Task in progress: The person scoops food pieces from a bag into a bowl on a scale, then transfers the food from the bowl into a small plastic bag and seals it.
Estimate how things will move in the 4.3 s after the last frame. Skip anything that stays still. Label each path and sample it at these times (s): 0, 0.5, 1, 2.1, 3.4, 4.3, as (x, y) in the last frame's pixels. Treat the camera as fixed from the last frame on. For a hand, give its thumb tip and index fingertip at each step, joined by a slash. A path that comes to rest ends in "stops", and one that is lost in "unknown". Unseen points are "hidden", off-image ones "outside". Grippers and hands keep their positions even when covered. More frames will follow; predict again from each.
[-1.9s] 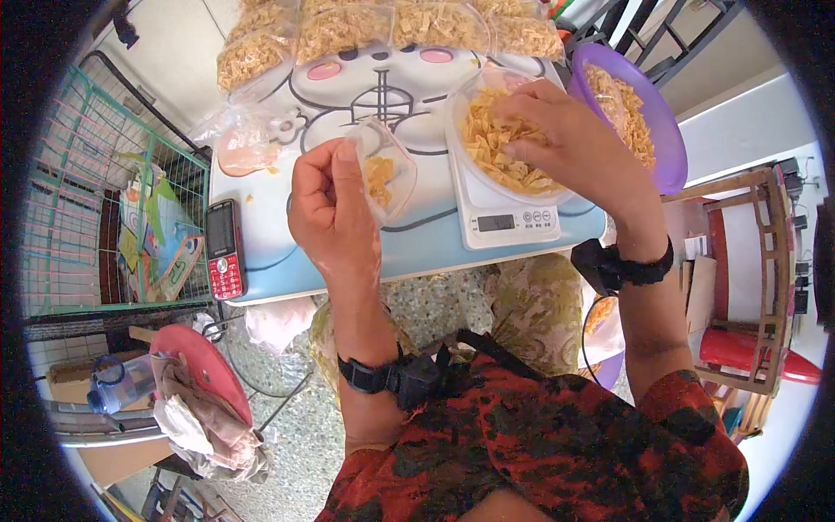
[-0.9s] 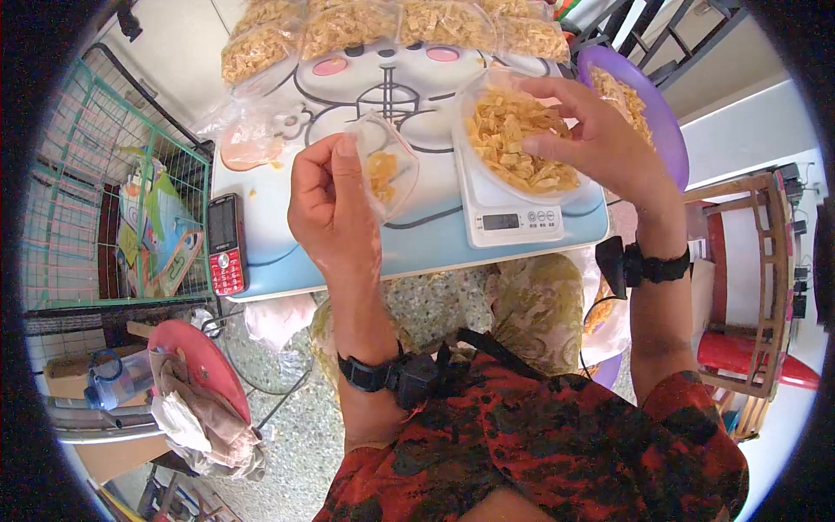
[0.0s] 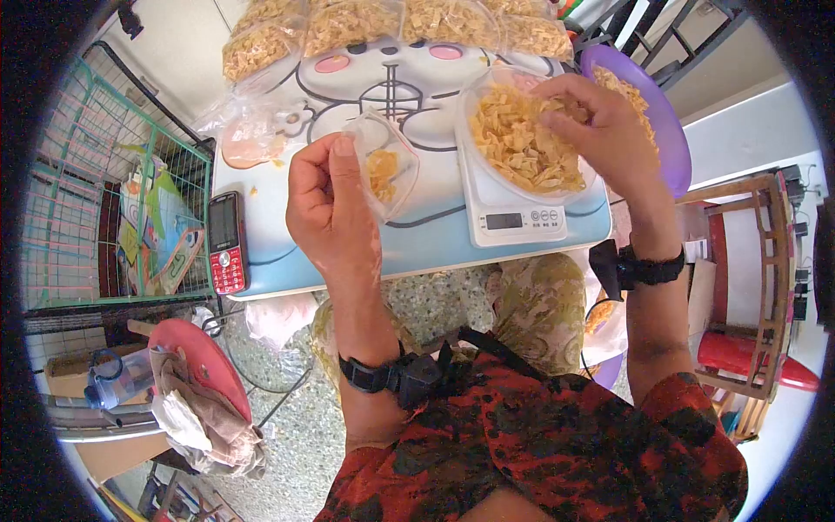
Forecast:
small clear zip bag: (385, 167) (392, 167) (400, 164) (380, 197) (362, 177) (377, 158)
handful of yellow food strips: (558, 107) (580, 78) (582, 65) hidden hidden hidden
left hand: (340, 140)/(348, 135) (339, 140)/(347, 136) (346, 138)/(358, 141) (352, 148)/(358, 149) (323, 150)/(335, 154) (320, 149)/(326, 142)
right hand: (547, 118)/(544, 98) (602, 76)/(583, 63) (607, 67)/(592, 50) (387, 187)/(395, 180) (373, 244)/(351, 194) (569, 174)/(564, 134)

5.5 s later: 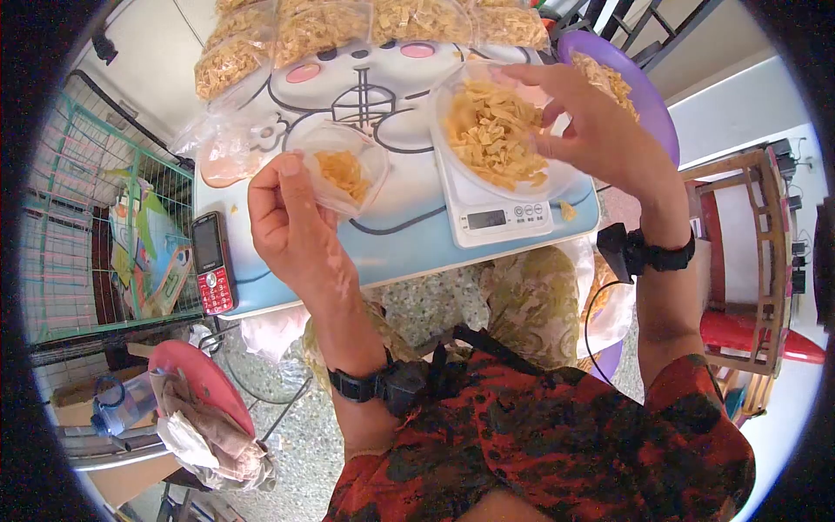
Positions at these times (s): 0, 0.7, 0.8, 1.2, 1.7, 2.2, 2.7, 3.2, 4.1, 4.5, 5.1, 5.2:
small clear zip bag: (344, 170) (342, 172) (342, 172) (340, 171) (339, 170) (340, 170) (343, 170) (340, 171) (344, 170) (343, 170) (317, 201) (316, 207)
handful of yellow food strips: hidden hidden hidden (519, 120) (544, 84) (551, 83) (540, 98) (530, 112) (568, 61) (506, 59) (312, 177) (309, 182)
left hand: (282, 163)/(290, 156) (281, 167)/(289, 161) (280, 168)/(287, 160) (281, 165)/(288, 162) (278, 164)/(290, 158) (282, 169)/(292, 160) (285, 166)/(293, 158) (281, 168)/(290, 159) (287, 159)/(297, 156) (291, 158)/(301, 162) (266, 177)/(280, 177) (266, 179)/(280, 178)
right hand: (537, 139)/(513, 75) (511, 137)/(504, 97) (513, 139)/(506, 100) (518, 132)/(514, 107) (563, 89)/(549, 76) (567, 86)/(553, 72) (519, 130)/(515, 81) (523, 117)/(524, 91) (607, 69)/(578, 54) (566, 64)/(516, 54) (332, 190)/(323, 156) (330, 198)/(319, 166)

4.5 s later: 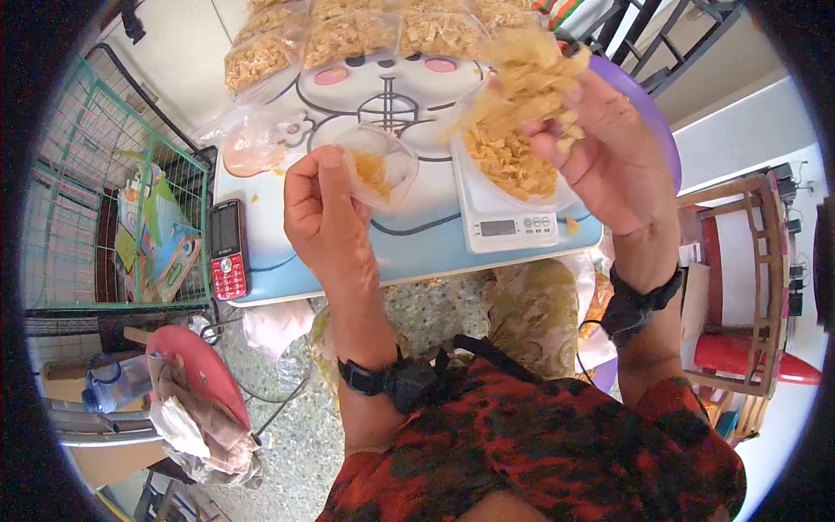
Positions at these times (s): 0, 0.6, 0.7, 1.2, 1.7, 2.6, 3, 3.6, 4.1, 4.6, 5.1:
small clear zip bag: (376, 167) (349, 193) (347, 199) (342, 203) (346, 201) (339, 187) (350, 185) (377, 179) (378, 173) stops
handful of yellow food strips: (532, 81) (346, 170) (342, 175) (338, 191) (346, 192) hidden hidden hidden hidden hidden hidden
single yellow food piece: (571, 227) (571, 227) (571, 227) (571, 227) (571, 227) (571, 227) (571, 227) (577, 230) (616, 207) hidden hidden
left hand: (329, 150)/(337, 156) (303, 165)/(314, 168) (302, 167)/(314, 169) (305, 170)/(312, 168) (314, 166)/(323, 165) (311, 175)/(320, 173) (295, 168)/(306, 171) (327, 166)/(327, 162) (330, 158)/(331, 154) stops
right hand: (582, 89)/(541, 77) (364, 184)/(358, 152) (361, 191)/(353, 161) (360, 200)/(362, 185) (360, 199)/(361, 183) (360, 257)/(336, 213) (431, 265)/(409, 234) (584, 236)/(583, 219) (622, 187)/(620, 183) (528, 151)/(513, 104) (508, 146)/(508, 123)

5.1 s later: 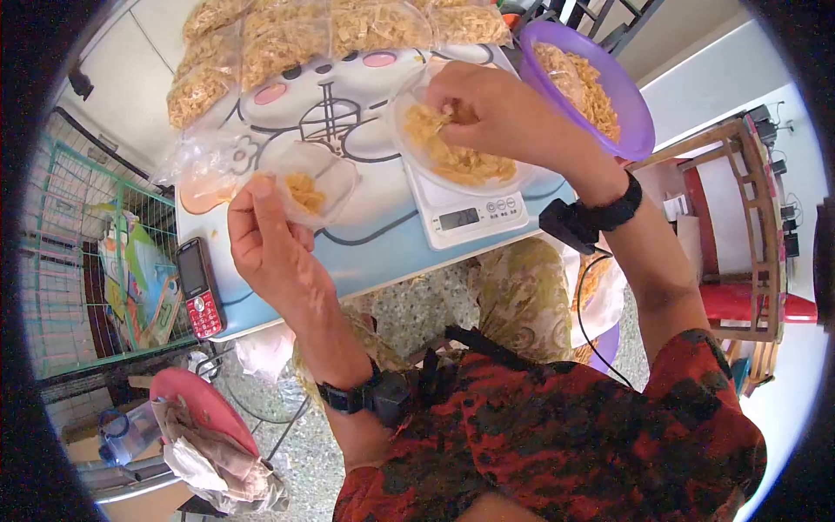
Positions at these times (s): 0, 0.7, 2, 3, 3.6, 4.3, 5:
small clear zip bag: (313, 187) (316, 185) (316, 186) (325, 188) (330, 184) (327, 184) (301, 208)
handful of yellow food strips: (450, 115) (462, 109) (476, 88) (483, 100) (493, 86) (467, 53) (292, 193)
right hand: (450, 132)/(446, 107) (487, 111)/(484, 83) (492, 75)/(479, 60) (479, 105)/(477, 89) (505, 87)/(495, 82) (510, 46)/(486, 44) (322, 212)/(306, 193)

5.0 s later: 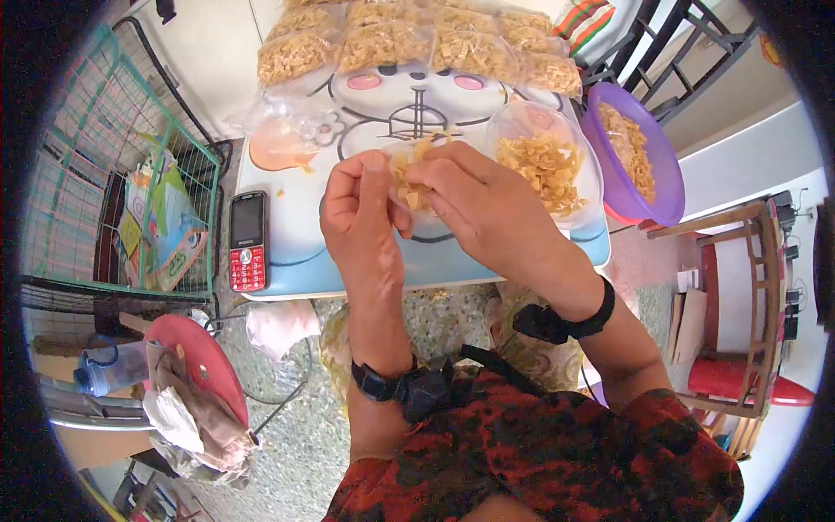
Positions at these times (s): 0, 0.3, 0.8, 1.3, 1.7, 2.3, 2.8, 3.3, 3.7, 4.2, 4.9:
small clear zip bag: (410, 191) (411, 192) (396, 186) (390, 179) (390, 179) (419, 178) (439, 190) (467, 165) stops
handful of yellow food strips: hidden hidden hidden hidden hidden hidden hidden hidden hidden (590, 143) (570, 151)
left hand: (375, 156)/(381, 163) (389, 158)/(394, 164) (375, 160)/(379, 165) (350, 162)/(361, 163) (357, 162)/(368, 168) (361, 161)/(369, 165) (408, 157)/(414, 165) (424, 154)/(426, 155) (437, 151)/(435, 150) unknown
right hand: (436, 199)/(427, 178) (427, 211)/(423, 194) (408, 200)/(412, 188) (427, 226)/(405, 188) (416, 230)/(399, 206) (473, 168)/(471, 156) (451, 201)/(451, 183) (586, 184)/(582, 147) (563, 189)/(557, 166) (597, 152)/(594, 135) (567, 171)/(555, 120)

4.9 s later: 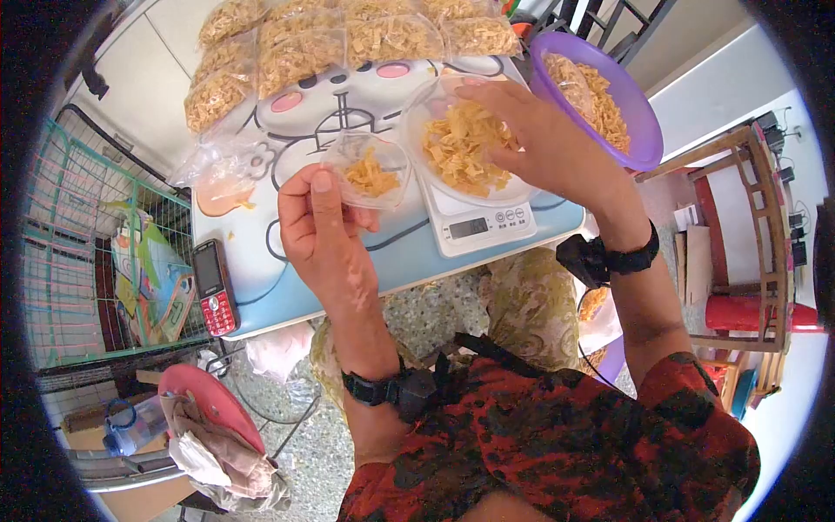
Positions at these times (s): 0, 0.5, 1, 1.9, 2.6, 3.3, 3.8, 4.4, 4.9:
small clear zip bag: (369, 171) (365, 173) (368, 171) (345, 186) (330, 193) (327, 185) (321, 204) (303, 203) (310, 189)
handful of yellow food strips: (494, 120) (481, 130) (499, 100) (345, 177) (323, 173) (322, 172) hidden hidden hidden
left hand: (317, 176)/(324, 171) (313, 176)/(321, 171) (316, 175)/(327, 171) (307, 177)/(317, 173) (291, 183)/(307, 180) (279, 189)/(296, 183) (284, 189)/(298, 190) (263, 201)/(281, 196) (278, 196)/(286, 187)
right hand: (497, 143)/(467, 90) (491, 131)/(469, 115) (521, 88)/(496, 75) (364, 189)/(356, 165) (340, 184)/(355, 177) (337, 160)/(330, 150) (326, 189)/(334, 182) (347, 232)/(337, 210) (351, 230)/(332, 217)

